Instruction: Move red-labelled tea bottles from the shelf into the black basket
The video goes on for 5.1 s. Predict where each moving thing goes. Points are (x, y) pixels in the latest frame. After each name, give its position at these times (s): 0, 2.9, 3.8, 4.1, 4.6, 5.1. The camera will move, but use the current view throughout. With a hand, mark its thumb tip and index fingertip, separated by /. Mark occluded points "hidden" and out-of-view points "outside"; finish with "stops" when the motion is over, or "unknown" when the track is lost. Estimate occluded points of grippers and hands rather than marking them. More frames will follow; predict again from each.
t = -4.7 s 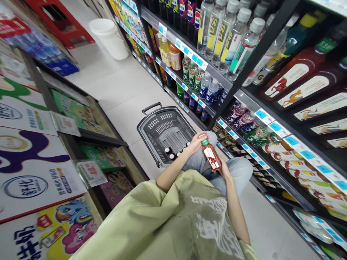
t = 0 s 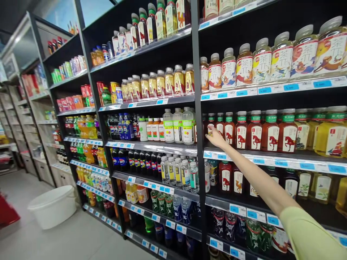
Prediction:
red tea bottle with horse label: (211, 130) outside outside stops

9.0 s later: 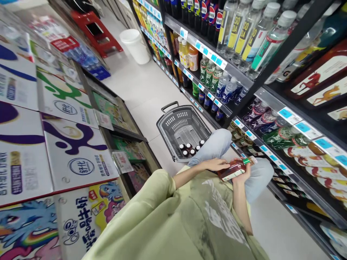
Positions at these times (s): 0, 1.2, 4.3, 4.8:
red tea bottle with horse label: (234, 170) (190, 134) hidden hidden
left hand: (230, 164)/(228, 170) (195, 129)/(193, 127) (216, 143)/(218, 133) outside
right hand: (249, 162)/(240, 158) (255, 185)/(251, 178) outside outside

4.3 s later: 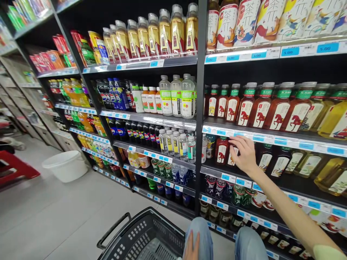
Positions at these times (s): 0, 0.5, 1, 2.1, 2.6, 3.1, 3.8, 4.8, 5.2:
dark tea bottle with yellow-and-white label: hidden hidden hidden (226, 102) (263, 221) outside outside stops
left hand: (203, 252)/(199, 230) (204, 129)/(203, 119) (200, 131)/(203, 121) (203, 130)/(203, 122) (219, 185)/(220, 177) outside outside outside outside
right hand: (231, 146)/(228, 143) (219, 126)/(217, 126) (199, 100)/(198, 96) (219, 99)/(223, 93) (251, 218)/(257, 215) outside/(221, 251) (235, 247)/(233, 250) stops

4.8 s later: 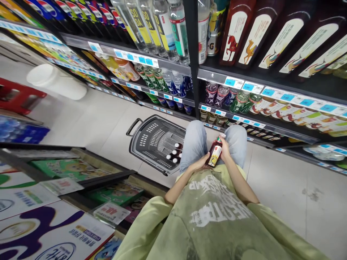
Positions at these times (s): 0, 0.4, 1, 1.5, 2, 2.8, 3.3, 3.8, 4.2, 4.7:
left hand: (211, 151)/(216, 156) (213, 154)/(215, 157) (214, 155)/(216, 156) (214, 157)/(216, 156) (217, 165)/(216, 158) (217, 171)/(215, 158) (217, 169)/(215, 157) (218, 170)/(212, 151) (217, 167)/(213, 151) (217, 163)/(216, 154)
right hand: (219, 135)/(218, 139) (219, 136)/(218, 139) (219, 136)/(218, 139) (219, 135)/(218, 139) (219, 135)/(218, 139) (219, 135)/(218, 139) (219, 135)/(218, 139) (220, 134)/(219, 139) (219, 135)/(218, 138) (220, 136)/(213, 144)

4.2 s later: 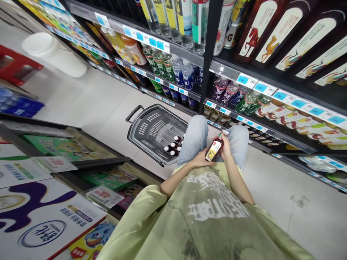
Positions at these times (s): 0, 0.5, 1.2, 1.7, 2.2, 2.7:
dark tea bottle with yellow-and-white label: (215, 148) (214, 149) (213, 147) (211, 152) (204, 158) (187, 138)
left hand: (215, 165)/(213, 148) (216, 160)/(216, 151) (217, 161)/(211, 148) (213, 143)/(211, 135) (209, 143)/(205, 144) (184, 130)/(182, 134)
right hand: (222, 133)/(220, 136) (223, 134)/(214, 141) (220, 135)/(214, 139) (220, 136)/(211, 141) (207, 142)/(204, 146) (247, 114)/(250, 110)

